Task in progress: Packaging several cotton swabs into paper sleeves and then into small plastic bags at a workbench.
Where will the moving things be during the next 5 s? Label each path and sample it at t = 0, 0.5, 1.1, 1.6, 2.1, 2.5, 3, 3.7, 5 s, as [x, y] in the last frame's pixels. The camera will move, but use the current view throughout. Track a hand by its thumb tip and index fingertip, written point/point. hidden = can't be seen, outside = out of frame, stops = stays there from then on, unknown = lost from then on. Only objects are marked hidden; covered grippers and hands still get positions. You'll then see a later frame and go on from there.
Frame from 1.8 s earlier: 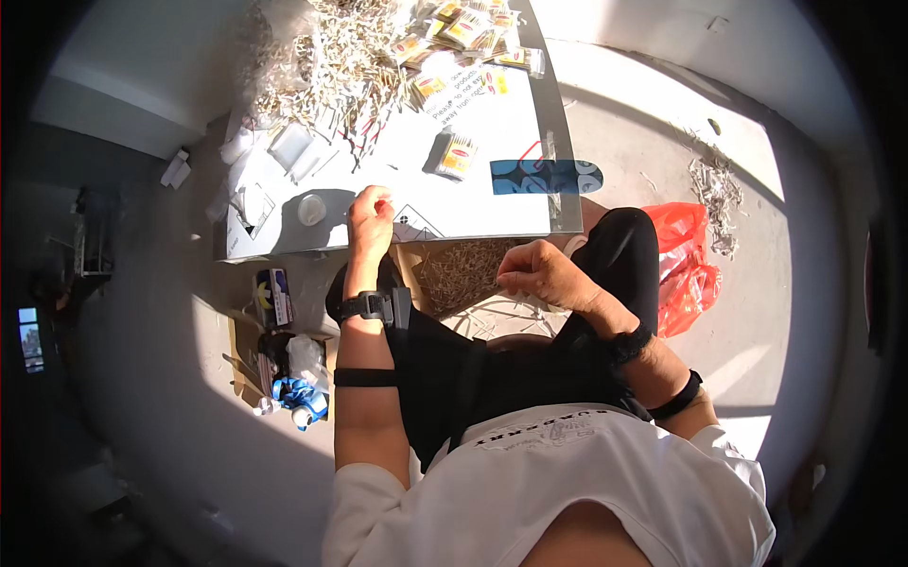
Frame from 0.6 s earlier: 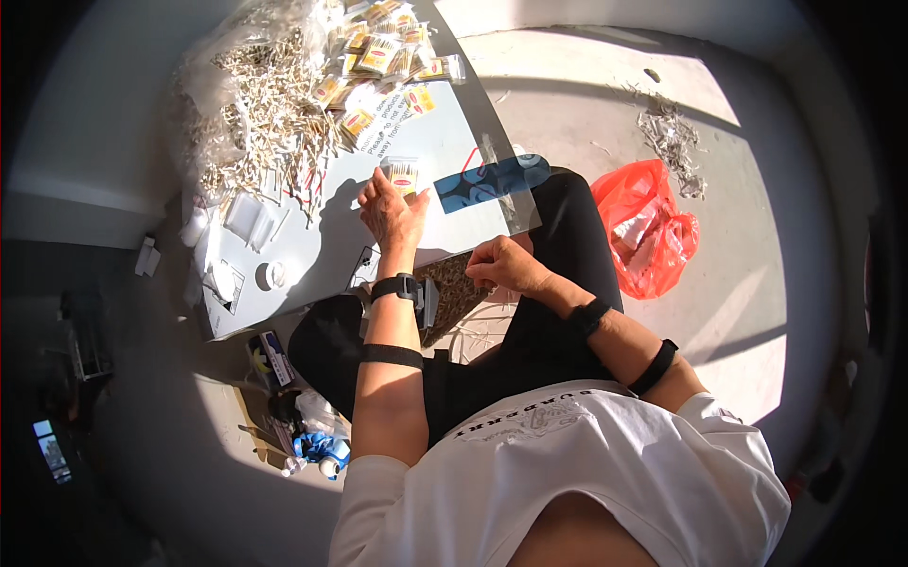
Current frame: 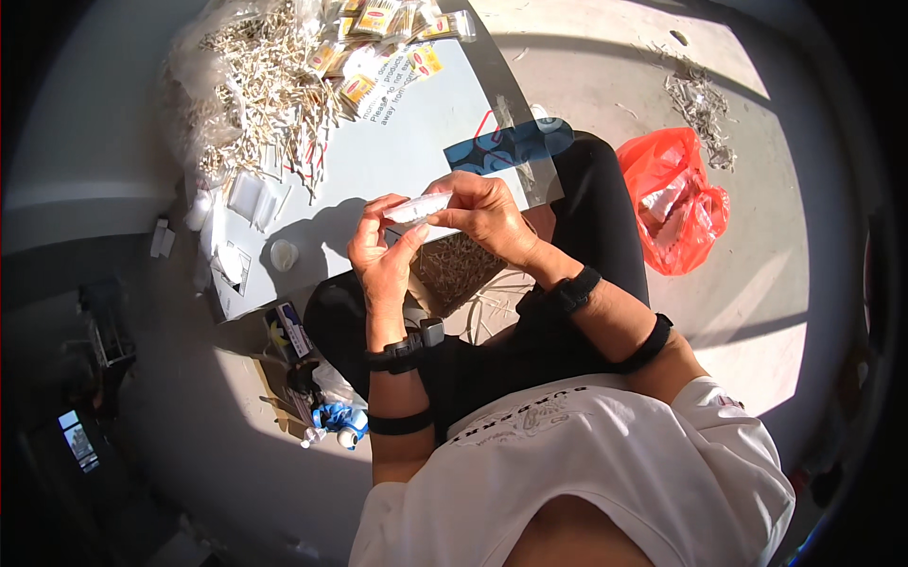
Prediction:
cotton swab packet with yellow label: [417, 208] [431, 244] [451, 220] [461, 214] [449, 222] [448, 218] [444, 215] [442, 218] [447, 212]
left hand: [424, 224]/[402, 201] [449, 247]/[432, 229] [454, 224]/[450, 209] [463, 228]/[459, 211] [460, 225]/[453, 211] [442, 221]/[438, 215] [434, 217]/[431, 216] [460, 229]/[449, 208] [469, 215]/[452, 198]
right hand: [430, 219]/[428, 203] [444, 247]/[440, 228] [456, 222]/[455, 211] [462, 218]/[460, 214] [467, 214]/[461, 210] [465, 217]/[461, 210] [458, 209]/[460, 205] [459, 213]/[463, 207] [454, 219]/[449, 206]

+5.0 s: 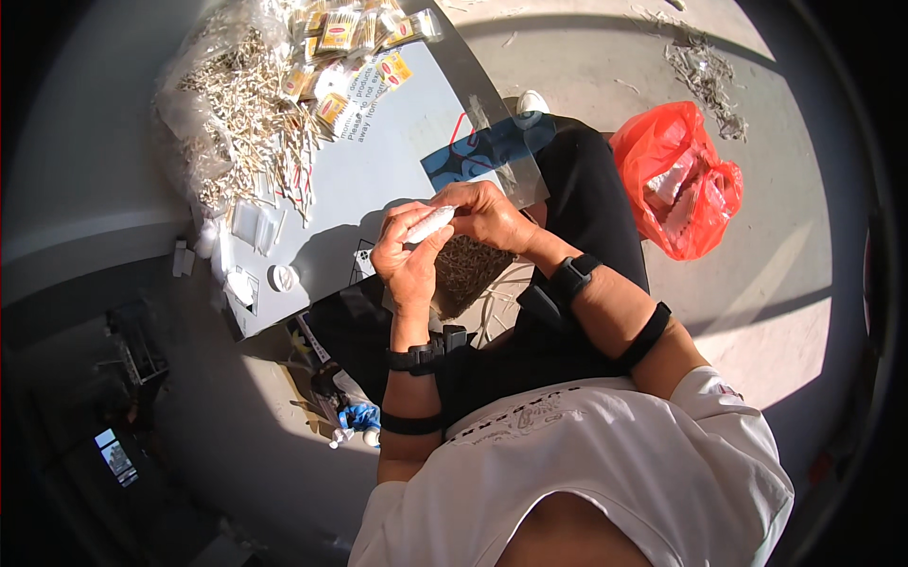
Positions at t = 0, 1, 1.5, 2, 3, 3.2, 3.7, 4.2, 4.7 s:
cotton swab packet with yellow label: [428, 224] [431, 221] [431, 227] [433, 221] [432, 197] [430, 198] [423, 206] [412, 190] [437, 191]
left hand: [450, 226]/[430, 211] [426, 227]/[425, 217] [436, 229]/[431, 220] [418, 217]/[416, 218] [450, 229]/[420, 185] [446, 231]/[418, 186] [433, 221]/[416, 173] [434, 197]/[411, 179] [459, 199]/[450, 167]
right hand: [438, 230]/[431, 217] [444, 235]/[443, 216] [442, 238]/[443, 219] [436, 232]/[434, 212] [481, 158]/[479, 152] [479, 158]/[477, 153] [496, 142]/[495, 139] [438, 206]/[425, 171] [443, 190]/[434, 168]

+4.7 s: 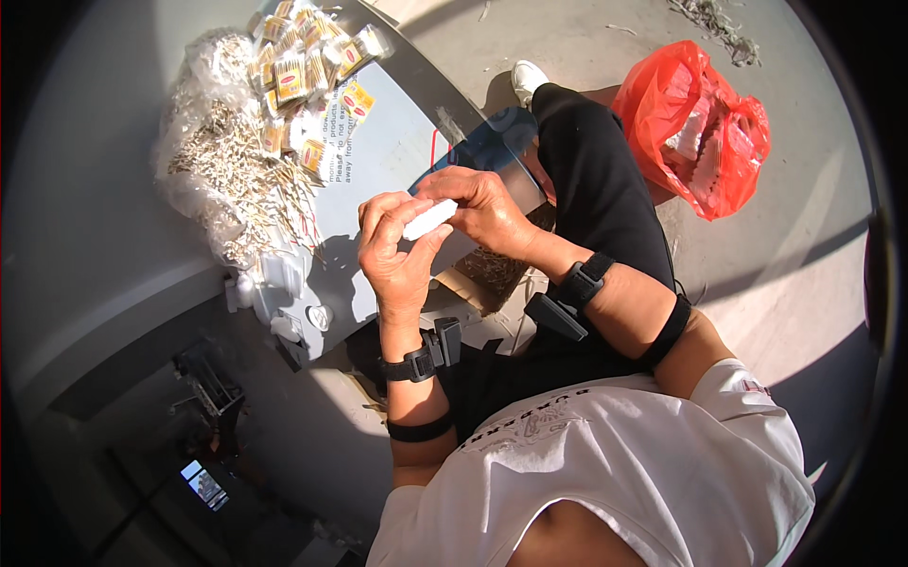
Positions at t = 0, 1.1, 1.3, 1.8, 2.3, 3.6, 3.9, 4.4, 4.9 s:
cotton swab packet with yellow label: [428, 220] [403, 189] [393, 185] [396, 185] [336, 153] [315, 157] stops
left hand: [447, 230]/[426, 205] [382, 189]/[363, 155] [369, 192]/[346, 167] [409, 201]/[370, 183] [338, 165]/[329, 154] [288, 276]/[287, 278] [297, 264]/[297, 266] [286, 262]/[281, 265] [306, 267]/[301, 273]
right hand: [433, 218]/[418, 200] [451, 223]/[455, 218] [452, 255]/[459, 246] [464, 278]/[467, 263] [429, 240]/[452, 237] [462, 212]/[469, 217] [461, 207]/[468, 214] [445, 226]/[451, 231] [376, 240]/[387, 230]

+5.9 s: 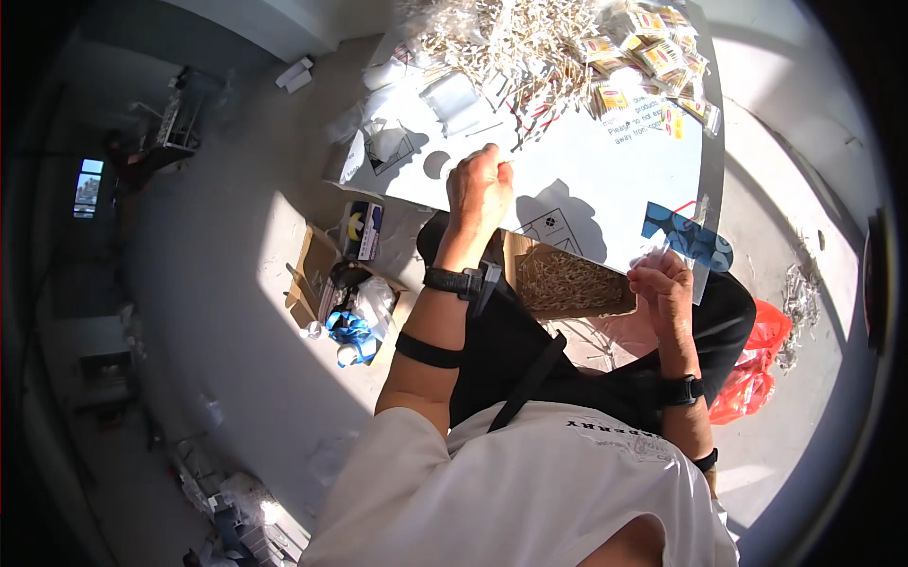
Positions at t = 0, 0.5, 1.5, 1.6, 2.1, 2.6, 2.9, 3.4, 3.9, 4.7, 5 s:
small clear plastic bag: [648, 265] [653, 271] [683, 262] [684, 271] [729, 254] [730, 258] [728, 261] [713, 258] [709, 260] [709, 253] [731, 251]
left hand: [505, 163]/[498, 163] [643, 265]/[636, 269] [682, 281]/[668, 280] [675, 273]/[664, 269] [728, 238]/[727, 232] [724, 241]/[730, 236] [722, 240]/[727, 236] [704, 228]/[702, 222] [679, 229]/[686, 218] [602, 239]/[615, 220] [601, 238]/[612, 221]
right hand: [638, 271]/[644, 263] [665, 280]/[660, 280] [686, 274]/[685, 277] [695, 282]/[697, 288] [721, 278]/[713, 278] [718, 265]/[718, 266] [716, 266]/[714, 269] [687, 258]/[686, 267] [685, 279]/[685, 284] [735, 255]/[748, 266] [763, 240]/[757, 253]

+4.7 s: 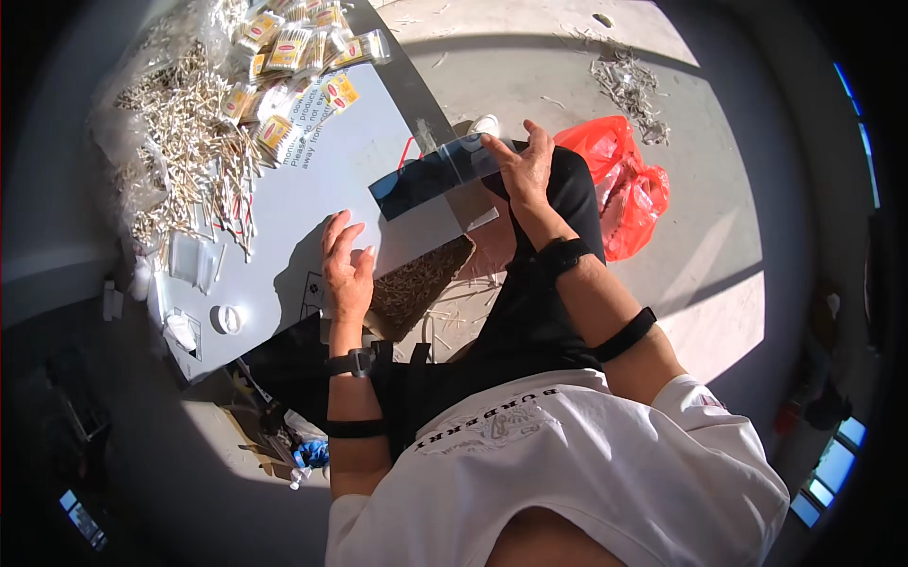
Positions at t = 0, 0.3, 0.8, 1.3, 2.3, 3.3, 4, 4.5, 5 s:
small clear plastic bag: [470, 157] [490, 133] [532, 91] [539, 113] [549, 128] [526, 125] [523, 124] [539, 118] [547, 125]
crumpled white tissue: [180, 332] [180, 332] [180, 332] [180, 332] [366, 169] [320, 227] [324, 210] [286, 205] [228, 323]
left hand: [368, 251]/[361, 227] [366, 250]/[360, 230] [366, 257]/[358, 236] [221, 312]/[209, 309] [419, 188]/[403, 140] [323, 237]/[312, 211] [331, 218]/[301, 201] [284, 226]/[269, 196] [232, 335]/[220, 314]
right hand: [496, 133]/[519, 127] [511, 92]/[518, 107] [550, 93]/[551, 94] [559, 120]/[551, 116] [557, 126]/[556, 126] [544, 118]/[545, 120] [544, 117]/[549, 124] [549, 118]/[551, 120] [557, 124]/[560, 126]

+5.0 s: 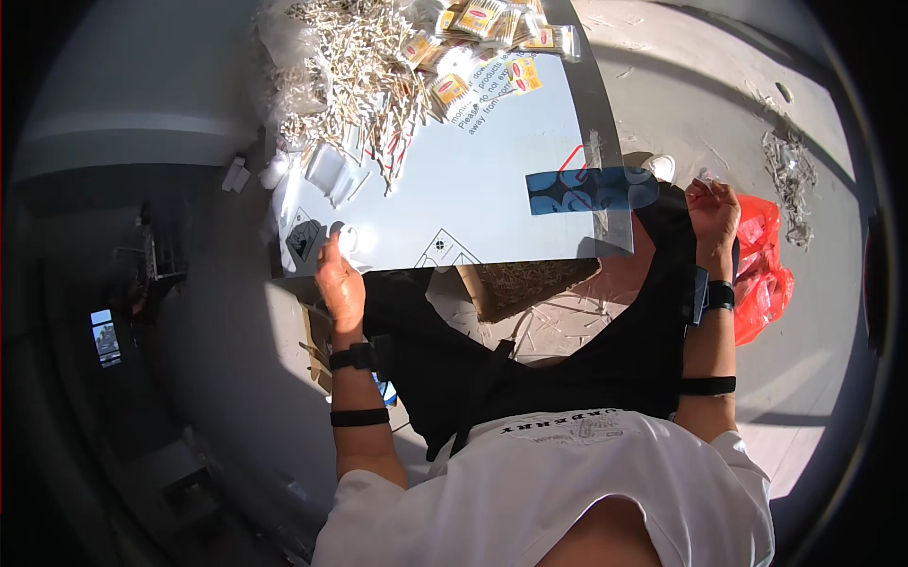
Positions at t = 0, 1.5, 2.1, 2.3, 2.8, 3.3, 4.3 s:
small clear plastic bag: [705, 180] [611, 186] [625, 183] [622, 189] [659, 182] [653, 160] [620, 177]
crumpled white tissue: [342, 244] [317, 237] stops
left hand: [340, 254]/[337, 231] [602, 184]/[602, 192] [617, 179]/[609, 191] [615, 182]/[609, 194] [624, 169]/[630, 165] [637, 151]/[639, 145] [593, 160]/[587, 158]
right hand: [715, 183]/[716, 187] [608, 210]/[612, 203] [617, 196]/[615, 207] [617, 198]/[615, 206] [632, 198]/[645, 197] [649, 175]/[642, 183] [588, 203]/[591, 210]

